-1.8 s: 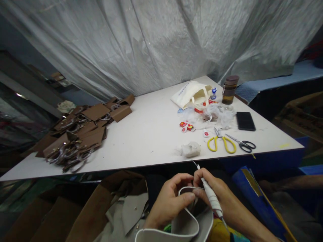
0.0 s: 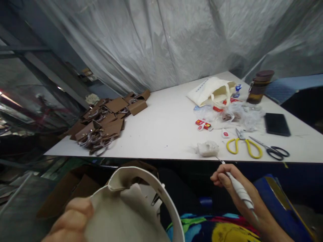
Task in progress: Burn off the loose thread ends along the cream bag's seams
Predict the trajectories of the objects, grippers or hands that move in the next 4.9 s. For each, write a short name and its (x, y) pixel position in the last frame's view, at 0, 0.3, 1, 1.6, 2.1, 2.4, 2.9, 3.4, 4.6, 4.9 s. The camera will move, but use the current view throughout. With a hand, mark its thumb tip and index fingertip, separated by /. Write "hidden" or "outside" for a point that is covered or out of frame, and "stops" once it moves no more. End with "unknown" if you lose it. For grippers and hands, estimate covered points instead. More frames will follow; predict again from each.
white thread-burning pen: (239, 189) (237, 199) (213, 204) (220, 199) (216, 187) (212, 180) (229, 162) (227, 151) (225, 155) (225, 154)
cream leather bag: hidden hidden (181, 210) (194, 208) (191, 194) (195, 191) (200, 180) (203, 178) (206, 185) (207, 186)
right hand: (218, 174)/(217, 176) (212, 188)/(211, 182) (194, 200)/(196, 192) (199, 186)/(202, 189) (200, 178)/(201, 181) (201, 171)/(201, 174) (214, 155)/(209, 150) (213, 147)/(212, 149) (213, 154)/(213, 163) (213, 153)/(214, 164)

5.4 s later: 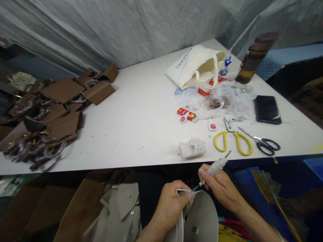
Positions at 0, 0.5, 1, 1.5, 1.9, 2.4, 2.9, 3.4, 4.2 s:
white thread-burning pen: (215, 168) (231, 173) (214, 163) (222, 164) (213, 170) (208, 168) (213, 206) (212, 206) outside
cream leather bag: (195, 218) (190, 212) (181, 210) (182, 211) (182, 212) (182, 213) (179, 216) (183, 231) outside
left hand: (193, 196)/(192, 198) (185, 187)/(182, 188) (176, 181)/(174, 182) (177, 184)/(175, 183) (177, 185)/(175, 184) (178, 185)/(175, 184) (176, 184)/(173, 183) (177, 195)/(174, 193) (182, 235)/(179, 223)
right hand: (200, 170)/(205, 186) (209, 165)/(203, 171) (196, 156)/(195, 158) (201, 161)/(198, 167) (195, 168)/(194, 178) (191, 168)/(191, 179) (188, 202)/(188, 200) (192, 190)/(187, 189) outside/(183, 236)

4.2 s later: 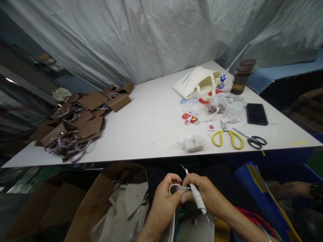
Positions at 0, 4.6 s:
white thread-burning pen: (195, 194) (211, 231)
cream leather bag: (130, 202) outside
left hand: (184, 192)/(182, 184) outside
right hand: (178, 196)/(184, 193) (189, 227)/(182, 206)

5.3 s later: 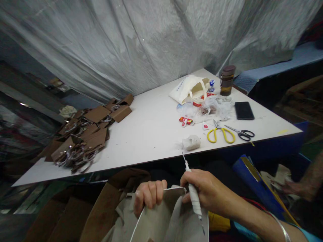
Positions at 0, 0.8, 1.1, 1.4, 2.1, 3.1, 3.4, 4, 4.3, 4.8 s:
white thread-burning pen: (193, 193) (203, 195) (200, 186) (200, 180) (208, 144) (205, 142) (203, 145) (202, 147) (202, 147) (207, 142)
cream leather bag: (167, 218) (183, 218) (186, 211) (186, 199) (186, 180) (185, 176) (187, 178) (189, 181) (191, 182) (187, 181)
left hand: (140, 193)/(150, 209) (142, 200)/(165, 183) (191, 196)/(192, 178) (187, 182)/(187, 176) (180, 164)/(183, 168) (184, 161)/(185, 163) (187, 162)/(188, 164) (189, 164)/(190, 166) (190, 167)/(190, 168) (184, 164)/(184, 166)
right hand: (185, 202)/(184, 190) (186, 196)/(189, 197) (186, 183)/(187, 185) (186, 174)/(186, 178) (195, 142)/(195, 143) (193, 140)/(193, 142) (193, 145)/(193, 154) (192, 148)/(194, 157) (192, 148)/(196, 159) (195, 140)/(195, 143)

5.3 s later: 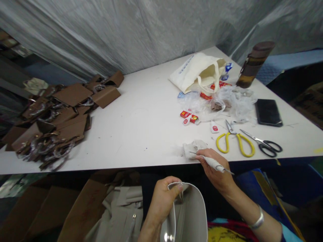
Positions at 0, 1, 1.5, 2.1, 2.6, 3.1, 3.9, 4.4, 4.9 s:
white thread-burning pen: (212, 163) (213, 171) (212, 175) (226, 176) (202, 210) (199, 217) (192, 210) (201, 215) outside
cream leather bag: (187, 214) (187, 217) (188, 217) (191, 228) outside outside outside outside hidden
left hand: (183, 186)/(183, 186) (185, 188)/(185, 187) (184, 187)/(183, 188) (187, 195)/(187, 195) (186, 202)/(188, 202) (190, 218)/(183, 207) unknown
right hand: (197, 156)/(196, 157) (198, 172)/(197, 183) (195, 175)/(194, 182) (205, 176)/(200, 180) (186, 211)/(187, 200) (183, 212)/(184, 210) (179, 201)/(184, 202) (185, 211)/(190, 215) outside/(189, 234)

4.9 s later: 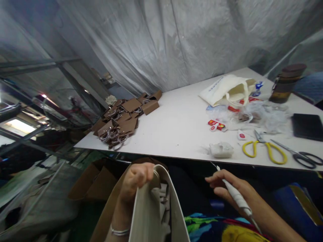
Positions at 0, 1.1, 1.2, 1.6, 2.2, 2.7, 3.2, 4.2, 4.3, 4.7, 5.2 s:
white thread-burning pen: (236, 196) (224, 195) (226, 190) (223, 188) (249, 158) (239, 152) (236, 152) (231, 150) (235, 153) (249, 153) (234, 151)
cream leather bag: (156, 208) (209, 208) (210, 206) (209, 203) (214, 184) (215, 181) (216, 182) (221, 187) (220, 185) (216, 183) (214, 181)
left hand: (153, 172)/(146, 190) (203, 172)/(198, 184) (207, 178)/(207, 175) (206, 183)/(211, 174) (207, 164)/(207, 168) (209, 162)/(209, 166) (211, 164)/(210, 167) (218, 171)/(217, 173) (217, 169)/(215, 172) (210, 163)/(207, 166) (209, 160)/(206, 164)
right hand: (213, 188)/(211, 182) (206, 184)/(207, 185) (207, 180)/(208, 182) (206, 175)/(204, 177) (231, 151)/(227, 149) (225, 147)/(224, 148) (223, 147)/(222, 148) (222, 149)/(225, 162) (223, 151)/(225, 165) (231, 148)/(227, 152) (222, 146)/(220, 148)

